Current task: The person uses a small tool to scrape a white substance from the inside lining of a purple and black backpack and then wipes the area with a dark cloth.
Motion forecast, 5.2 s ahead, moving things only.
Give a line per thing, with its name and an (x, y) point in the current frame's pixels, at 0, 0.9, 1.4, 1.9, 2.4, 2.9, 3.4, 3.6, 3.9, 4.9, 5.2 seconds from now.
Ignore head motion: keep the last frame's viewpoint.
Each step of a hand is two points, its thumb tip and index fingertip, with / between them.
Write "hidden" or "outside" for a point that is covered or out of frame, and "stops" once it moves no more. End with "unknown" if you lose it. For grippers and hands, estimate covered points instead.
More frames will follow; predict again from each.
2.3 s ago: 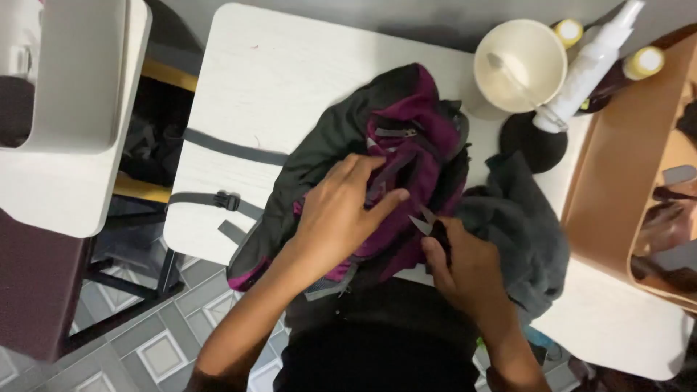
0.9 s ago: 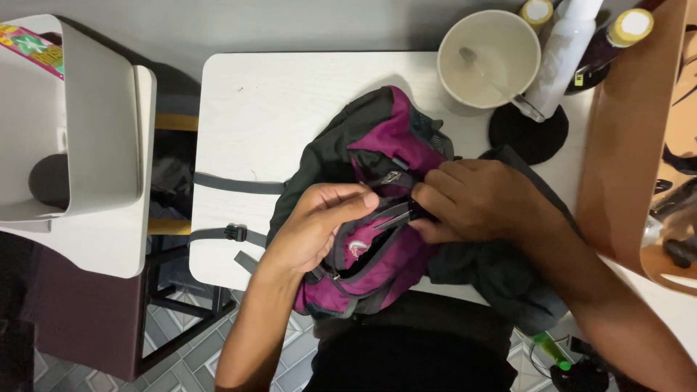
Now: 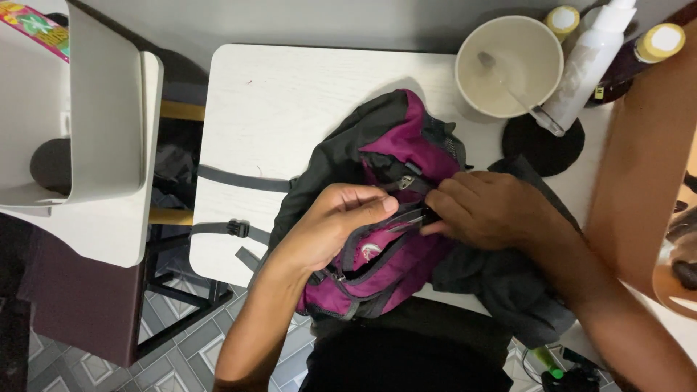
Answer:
purple and black backpack: (376, 209) (378, 212) (378, 213) (373, 219) (375, 225) (369, 219) (368, 217) (369, 217) (368, 220) (360, 219) (354, 217)
black-handled thread snips: (425, 216) (422, 218) (420, 221) (431, 211) (441, 203) (420, 226) (416, 225) (416, 225) (415, 226) (439, 192) (504, 172)
left hand: (391, 205)/(398, 215) (390, 214)/(397, 220) (397, 212)/(410, 221) (394, 204)/(404, 210) (386, 241)/(382, 240) (376, 228)/(379, 235) (369, 220)/(378, 229) (369, 218)/(377, 227) (369, 222)/(378, 230) (357, 214)/(362, 209) (428, 254)/(422, 237)
right hand: (421, 227)/(427, 196) (421, 234)/(425, 202) (419, 237)/(427, 206) (428, 228)/(436, 196) (438, 226)/(445, 188) (420, 245)/(428, 209) (415, 244)/(422, 210) (416, 247)/(423, 214) (417, 247)/(423, 213) (436, 214)/(441, 179) (481, 195)/(496, 159)

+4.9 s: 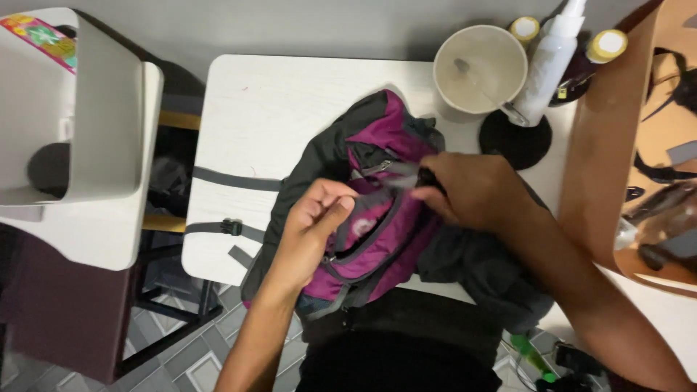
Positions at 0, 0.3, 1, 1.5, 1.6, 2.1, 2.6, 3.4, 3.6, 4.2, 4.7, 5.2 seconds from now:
purple and black backpack: (348, 205) (342, 198) (358, 207) (360, 201) (356, 200) (357, 201) (359, 199) (356, 196) (359, 195) (368, 200) (374, 210) (365, 210)
black-handled thread snips: (420, 176) (477, 154) (512, 135) (418, 176) (418, 170) (417, 171) (424, 170) (422, 156) (423, 150) (424, 173) (427, 170) (389, 193)
left hand: (346, 200)/(350, 196) (411, 230)/(404, 213) (446, 215)/(495, 186) (356, 187)/(351, 192) (367, 205)/(359, 207) (407, 232)/(394, 226) (399, 225)/(394, 227) (380, 235)/(373, 256) (402, 244)/(393, 233) (378, 190)/(379, 177) (379, 190)/(362, 200) (366, 173)/(371, 171)
right hand: (418, 196)/(422, 167) (457, 174)/(471, 144) (495, 156)/(512, 125) (417, 187)/(436, 181) (420, 181)/(431, 167) (421, 184)/(425, 170) (420, 179)/(436, 183) (410, 185)/(420, 196) (415, 175)/(432, 195) (424, 183)/(432, 208) (422, 181)/(439, 189) (388, 207)/(398, 177)

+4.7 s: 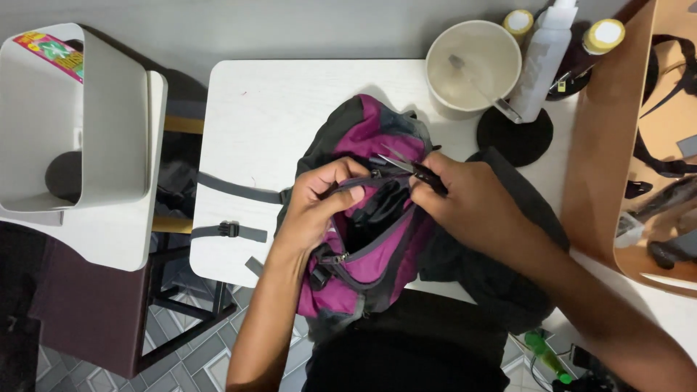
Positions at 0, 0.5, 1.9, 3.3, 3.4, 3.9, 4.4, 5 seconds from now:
purple and black backpack: (362, 212) (354, 213) (347, 207) (346, 209) (345, 209) (345, 209) (344, 212) (344, 218)
black-handled thread snips: (416, 171) (378, 195) (374, 189) (374, 186) (373, 187) (376, 189) (400, 185) (380, 214)
left hand: (364, 193)/(348, 203) (354, 175)/(359, 173) (344, 171)/(349, 177) (342, 175)/(353, 173) (344, 175)/(355, 174) (344, 176)/(355, 174) (328, 207)/(324, 208) (319, 209)/(326, 211)
right hand: (411, 183)/(429, 190) (377, 209)/(386, 179) (377, 203)/(367, 165) (376, 203)/(366, 162) (374, 204)/(364, 162) (379, 208)/(366, 163) (399, 207)/(403, 158) (385, 227)/(383, 198)

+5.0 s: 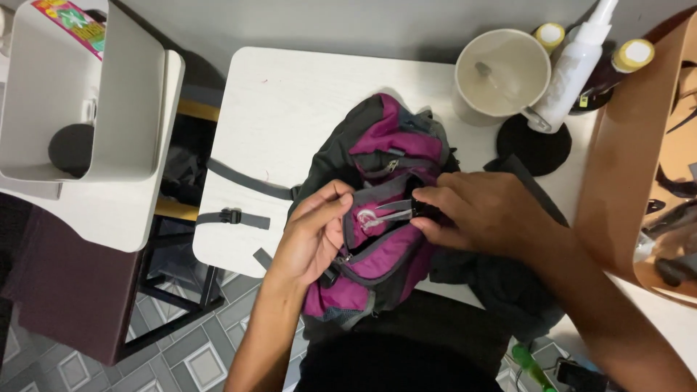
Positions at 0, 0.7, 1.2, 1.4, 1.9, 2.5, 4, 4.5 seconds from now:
purple and black backpack: (370, 212) (357, 210) (360, 207) (360, 208) (362, 207) (365, 210) (348, 210) (306, 209)
black-handled thread snips: (412, 209) (387, 236) (383, 237) (380, 238) (375, 237) (387, 237) (425, 200) (488, 230)
left hand: (346, 201)/(352, 204) (339, 225)/(336, 239) (335, 222)/(337, 235) (339, 222)/(336, 234) (342, 220)/(333, 233) (337, 222)/(339, 234) (353, 230)/(332, 236) (331, 225)/(315, 228)
right hand: (416, 222)/(416, 194) (406, 254)/(407, 214) (399, 250)/(399, 223) (398, 254)/(396, 228) (393, 249)/(391, 232) (402, 251)/(400, 227) (431, 216)/(442, 182) (511, 238)/(548, 220)

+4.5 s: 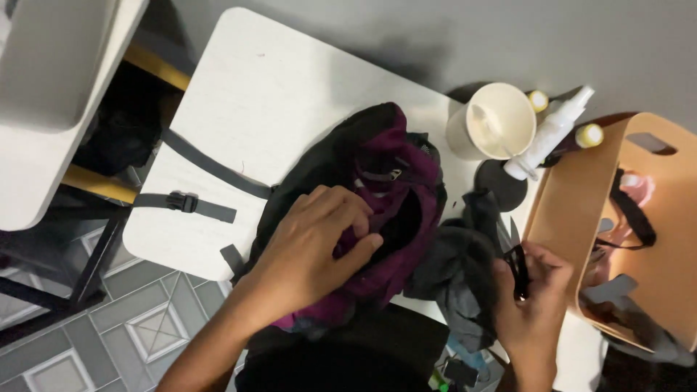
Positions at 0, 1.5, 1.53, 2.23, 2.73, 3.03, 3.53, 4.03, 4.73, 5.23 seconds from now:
purple and black backpack: (348, 218) (348, 204) (348, 205) (347, 203) (350, 198) (350, 205) (356, 203) (362, 212) (341, 212) (361, 208)
black-handled thread snips: (516, 261) (512, 237) stops
dark gray cloth: (460, 267) (454, 255) (455, 257) (546, 256) (522, 253) (428, 263) (434, 262) (443, 271) (432, 250) (436, 256)
left hand: (376, 239)/(356, 239) (352, 206)/(340, 217) (352, 203)/(340, 214) (355, 200)/(342, 210) (397, 242)/(369, 224) (365, 208)/(363, 213) (362, 204)/(350, 217) (357, 204)/(367, 196) (356, 188)/(339, 155) (410, 180)/(413, 167)
right hand: (503, 265)/(535, 254) (450, 258)/(463, 234) (453, 259)/(465, 235) (620, 289)/(616, 272) (534, 262)/(612, 246) (394, 243)/(399, 206) (403, 250)/(402, 219) (389, 264)/(377, 234) (353, 214)/(368, 196) (368, 225)/(367, 219)

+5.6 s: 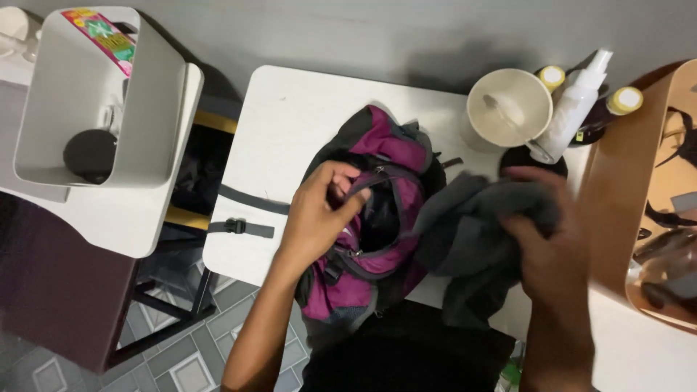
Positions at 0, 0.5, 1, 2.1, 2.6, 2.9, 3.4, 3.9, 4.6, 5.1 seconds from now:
purple and black backpack: (365, 218) (364, 216) (358, 216) (346, 212) (360, 211) (360, 210) (347, 200) stops
dark gray cloth: (479, 237) (443, 230) (462, 251) (433, 246) (448, 254) (475, 265) (470, 264) (462, 227) stops
left hand: (364, 194)/(358, 184) (348, 213)/(344, 221) (352, 212)/(334, 220) (356, 227)/(337, 231) (353, 199)/(354, 209) (335, 196)/(346, 179) (384, 231)/(355, 225) (326, 216)/(317, 220) (346, 267)/(338, 239) (332, 255)/(331, 241)
right hand: (501, 212)/(510, 180) (422, 243)/(440, 218) (370, 212)/(376, 221) (404, 278)/(423, 214) (387, 250)/(380, 231) (503, 281)/(503, 251) (485, 241)/(503, 207) (418, 269)/(433, 232) (379, 278)/(358, 263) (349, 250)/(354, 245)

